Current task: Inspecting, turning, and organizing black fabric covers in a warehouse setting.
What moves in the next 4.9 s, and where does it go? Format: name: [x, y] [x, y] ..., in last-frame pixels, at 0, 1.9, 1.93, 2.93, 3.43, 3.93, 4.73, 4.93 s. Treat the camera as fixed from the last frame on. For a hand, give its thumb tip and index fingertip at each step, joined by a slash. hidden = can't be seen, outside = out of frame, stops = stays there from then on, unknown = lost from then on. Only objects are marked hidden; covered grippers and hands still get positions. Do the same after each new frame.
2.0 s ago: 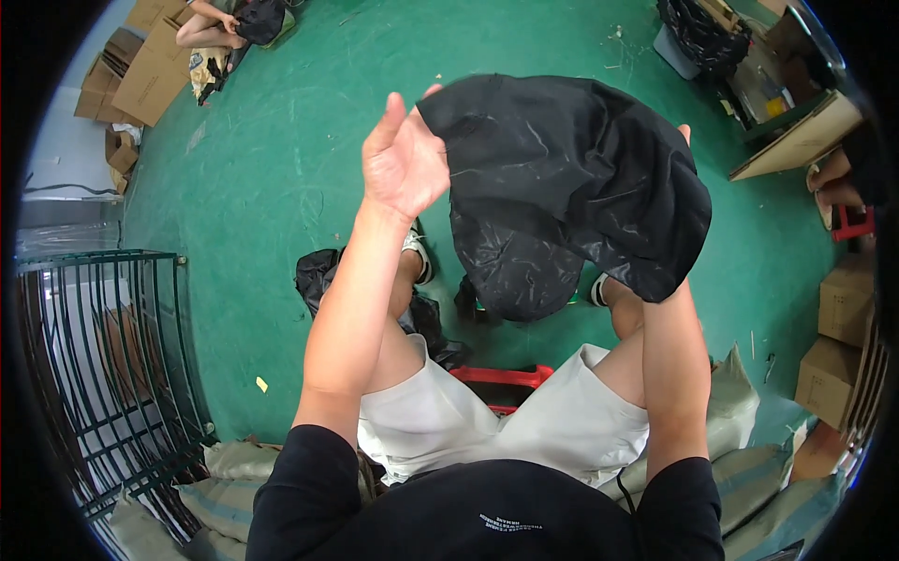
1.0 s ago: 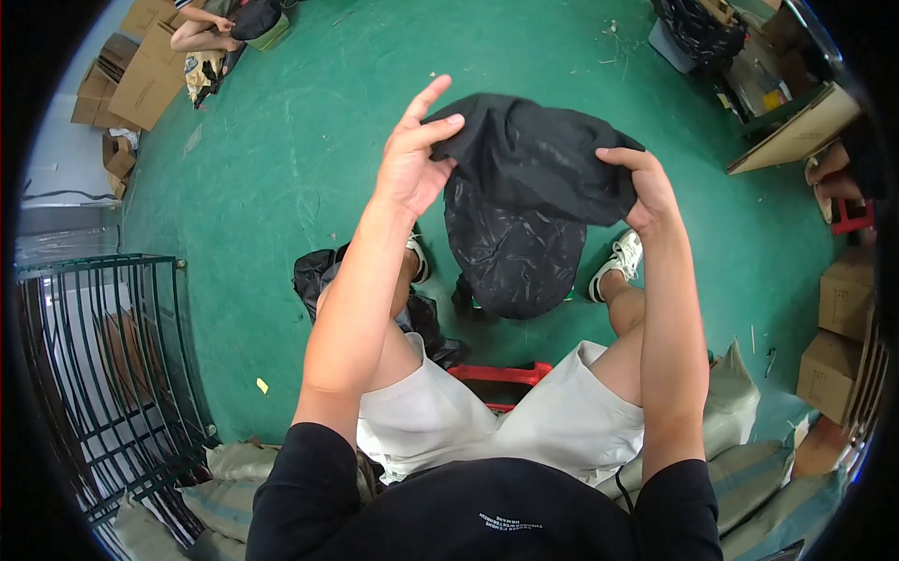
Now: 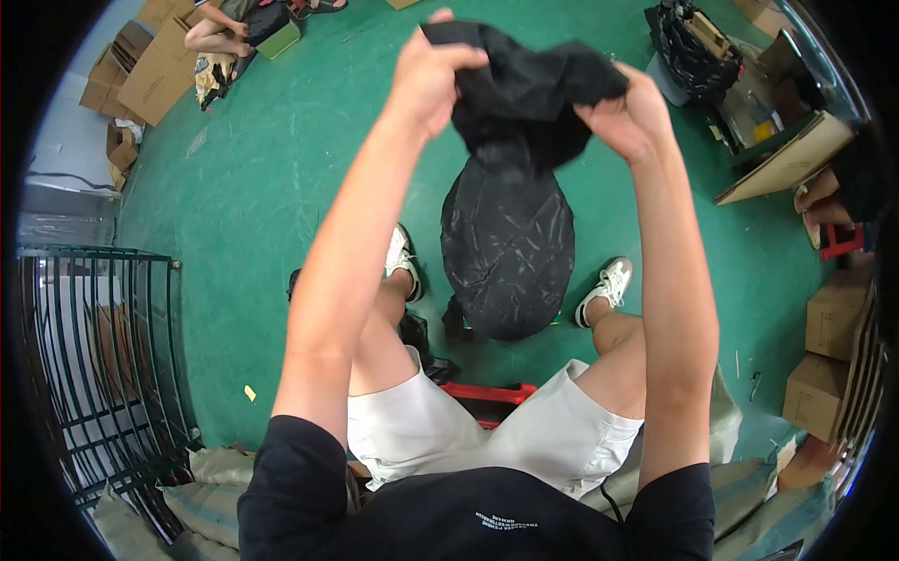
black fabric cover: [523, 95] [508, 230] [508, 229] [506, 297] stops
black fabric cover: hidden hidden hidden hidden hidden [347, 334] [261, 260] [462, 211]
left hand: [483, 55]/[460, 17] [499, 283]/[471, 286] [499, 283]/[475, 287] [516, 348]/[525, 342] [330, 325]/[328, 325] [380, 347]/[371, 346] [236, 246]/[256, 227] [421, 207]/[462, 190]
right hand: [606, 62]/[581, 51] [557, 260]/[567, 265] [558, 259]/[566, 268] [523, 280]/[531, 264] [513, 302]/[512, 278] [509, 310]/[507, 287] [491, 278]/[490, 266] [529, 191]/[489, 208]

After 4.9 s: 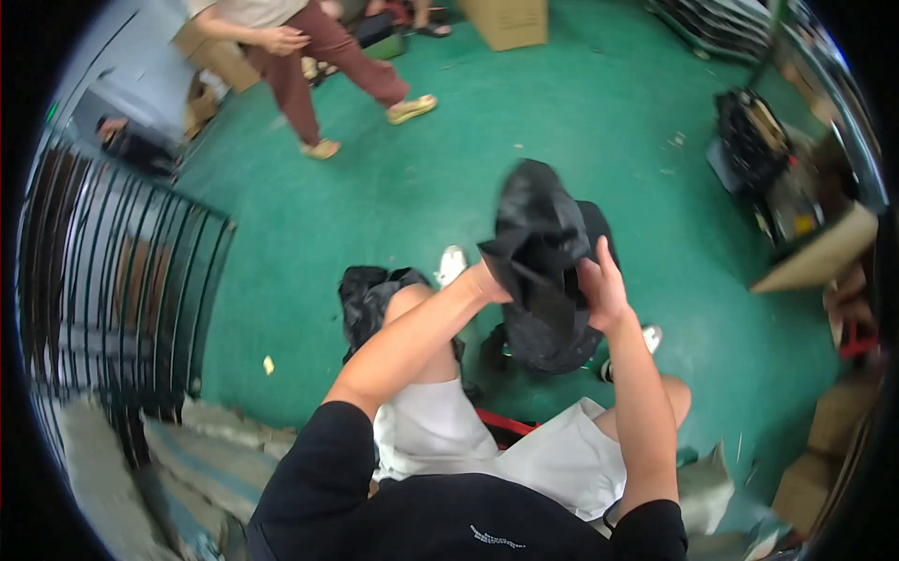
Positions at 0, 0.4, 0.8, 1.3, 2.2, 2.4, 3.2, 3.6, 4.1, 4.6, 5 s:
black fabric cover: [537, 245] [618, 244] [600, 247] [587, 231] [587, 244] [592, 247] [584, 246] [605, 260] [589, 262] [598, 265] [609, 269]
left hand: [511, 232]/[544, 227] [549, 204]/[558, 213] [589, 275]/[585, 229] [533, 191]/[541, 191] [561, 208]/[551, 218] [547, 200]/[541, 202] [536, 178]/[569, 194] [563, 199]/[591, 212] [545, 192]/[558, 212] [543, 195]/[565, 213] [555, 260]/[584, 246]
right hand: [592, 243]/[554, 251] [626, 245]/[633, 233] [609, 246]/[612, 238] [662, 237]/[651, 229] [639, 268]/[639, 252] [645, 269]/[646, 250] [671, 260]/[650, 241] [686, 260]/[668, 245] [661, 253]/[656, 245] [685, 241]/[653, 237] [683, 246]/[651, 240]

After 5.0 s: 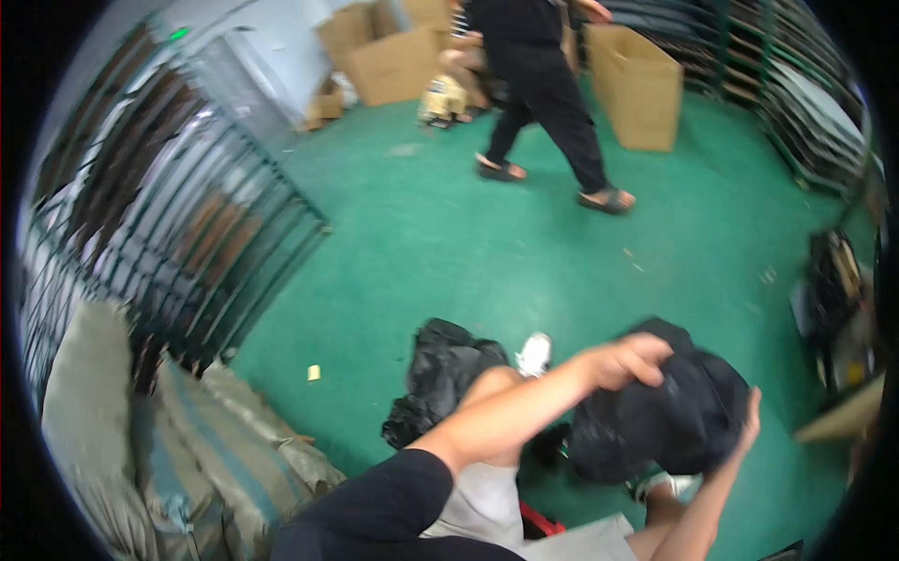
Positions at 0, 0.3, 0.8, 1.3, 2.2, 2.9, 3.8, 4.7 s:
black fabric cover: [691, 400] [655, 359] [673, 372] [694, 364] [672, 369] [692, 358] [664, 375] [669, 367]
left hand: [656, 383]/[680, 375] [623, 278]/[662, 292] [640, 304]/[657, 312] [644, 293]/[671, 302] [656, 331]/[663, 333] [668, 355]/[672, 325] [646, 310]/[649, 302] [648, 328]/[647, 301]
right hand: [755, 388]/[731, 378] [731, 448]/[696, 379] [756, 389]/[733, 358] [752, 387]/[752, 362] [723, 384]/[747, 366] [738, 387]/[756, 362] [732, 395]/[756, 376] [719, 383]/[725, 372]

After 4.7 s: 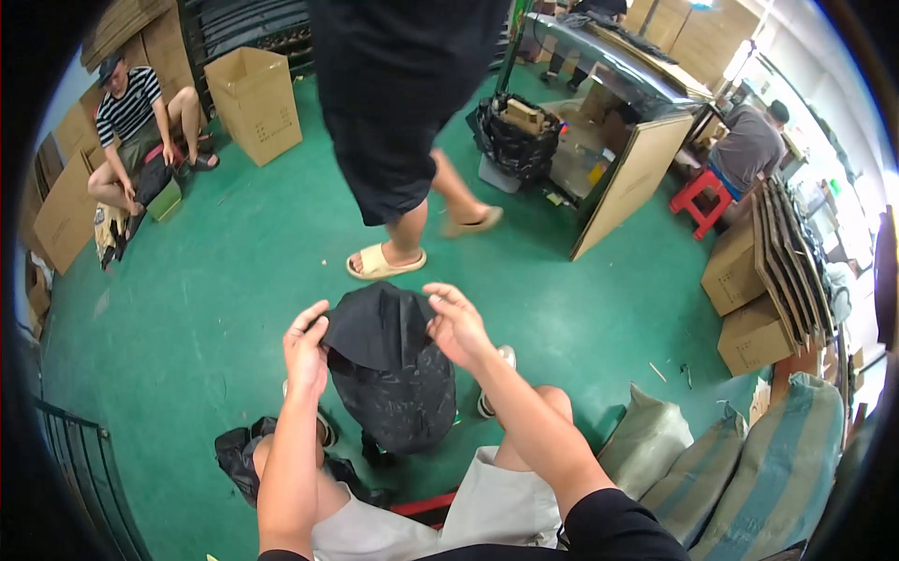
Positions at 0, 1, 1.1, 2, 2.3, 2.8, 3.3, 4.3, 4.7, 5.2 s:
black fabric cover: [379, 325] [368, 254] [364, 262] [390, 364] [389, 362] [387, 388] stops
black fabric cover: hidden hidden hidden hidden hidden hidden [282, 470] [393, 323] [393, 296] [381, 307]
left hand: [326, 317]/[313, 295] [315, 260]/[314, 232] [313, 268]/[313, 243] [368, 414]/[364, 404] [416, 429]/[412, 407] [231, 458]/[231, 458] [311, 479]/[307, 480] [431, 380]/[435, 379] [376, 311]/[353, 305] [309, 283]/[324, 281]
right hand: [432, 301]/[430, 289] [433, 214]/[431, 208] [427, 226]/[425, 221] [452, 390]/[448, 385] [458, 391]/[457, 382] [464, 375]/[456, 360] [440, 388]/[430, 369] [413, 309]/[406, 292] [422, 322]/[414, 283] [436, 309]/[434, 264]

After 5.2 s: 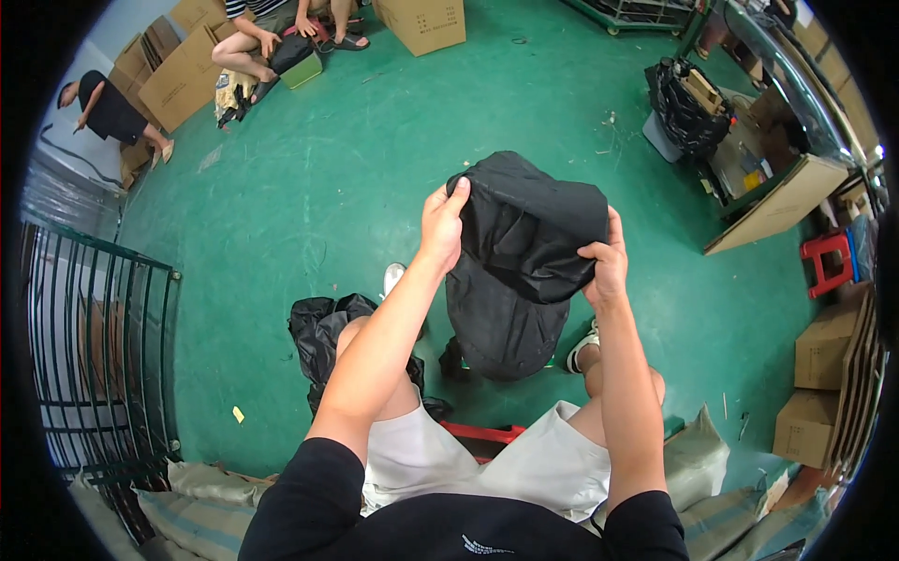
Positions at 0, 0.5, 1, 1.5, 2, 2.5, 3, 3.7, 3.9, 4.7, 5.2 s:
black fabric cover: [531, 227] [523, 211] [522, 197] [569, 231] [516, 225] [449, 187] [526, 267] [513, 258] [506, 263] [570, 238] [530, 224]
left hand: [462, 179]/[478, 181] [428, 168]/[459, 170] [468, 201]/[461, 156] [514, 232]/[528, 271] [480, 222]/[491, 215] [473, 207]/[481, 202] [511, 257]/[522, 251] [434, 205]/[476, 208] [435, 190]/[463, 189] [499, 211]/[525, 195] [479, 192]/[501, 189]
right hand: [584, 249]/[595, 202] [611, 226]/[617, 197] [595, 232]/[605, 195] [587, 230]/[600, 217] [604, 266]/[556, 241] [569, 241]/[558, 240] [560, 259]/[562, 254] [610, 245]/[592, 231] [606, 239]/[580, 221] [669, 229]/[630, 206] [631, 210]/[588, 203]

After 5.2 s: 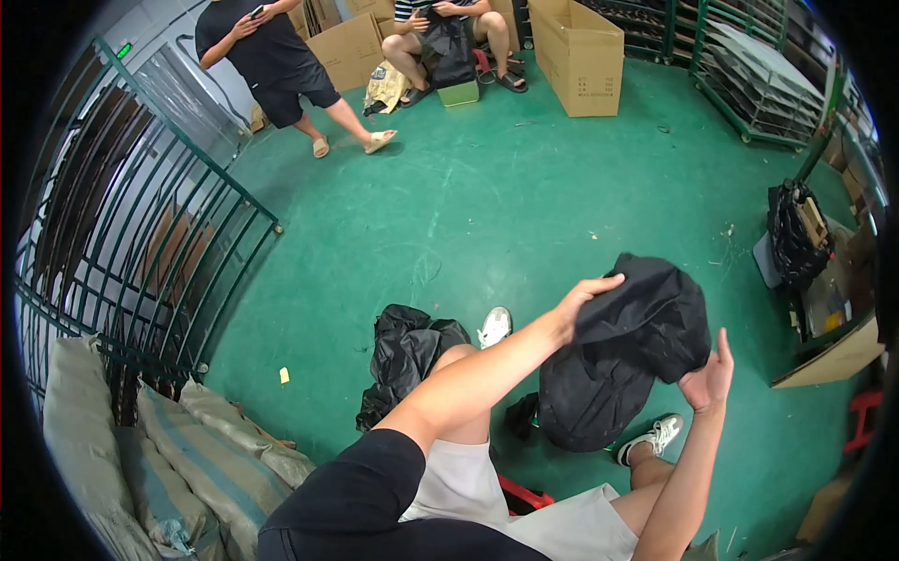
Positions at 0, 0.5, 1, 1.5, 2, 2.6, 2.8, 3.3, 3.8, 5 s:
black fabric cover: [649, 316] [642, 334] [669, 314] [663, 326] [645, 316] [665, 320] [663, 324] [660, 318] [656, 337] [647, 296]
left hand: [619, 274]/[636, 277] [608, 276]/[620, 285] [616, 267]/[624, 261] [642, 315]/[633, 258] [613, 295]/[602, 243] [618, 301]/[636, 262] [613, 303]/[635, 264] [614, 268]/[618, 241] [609, 277]/[604, 261] [617, 252]/[613, 222]
right hand: [732, 327]/[700, 311] [687, 338]/[684, 324] [732, 333]/[712, 317] [718, 335]/[702, 320] [703, 330]/[686, 321] [713, 331]/[713, 312] [707, 331]/[706, 318] [728, 333]/[719, 323] [734, 341]/[722, 335] [717, 297]/[704, 289]

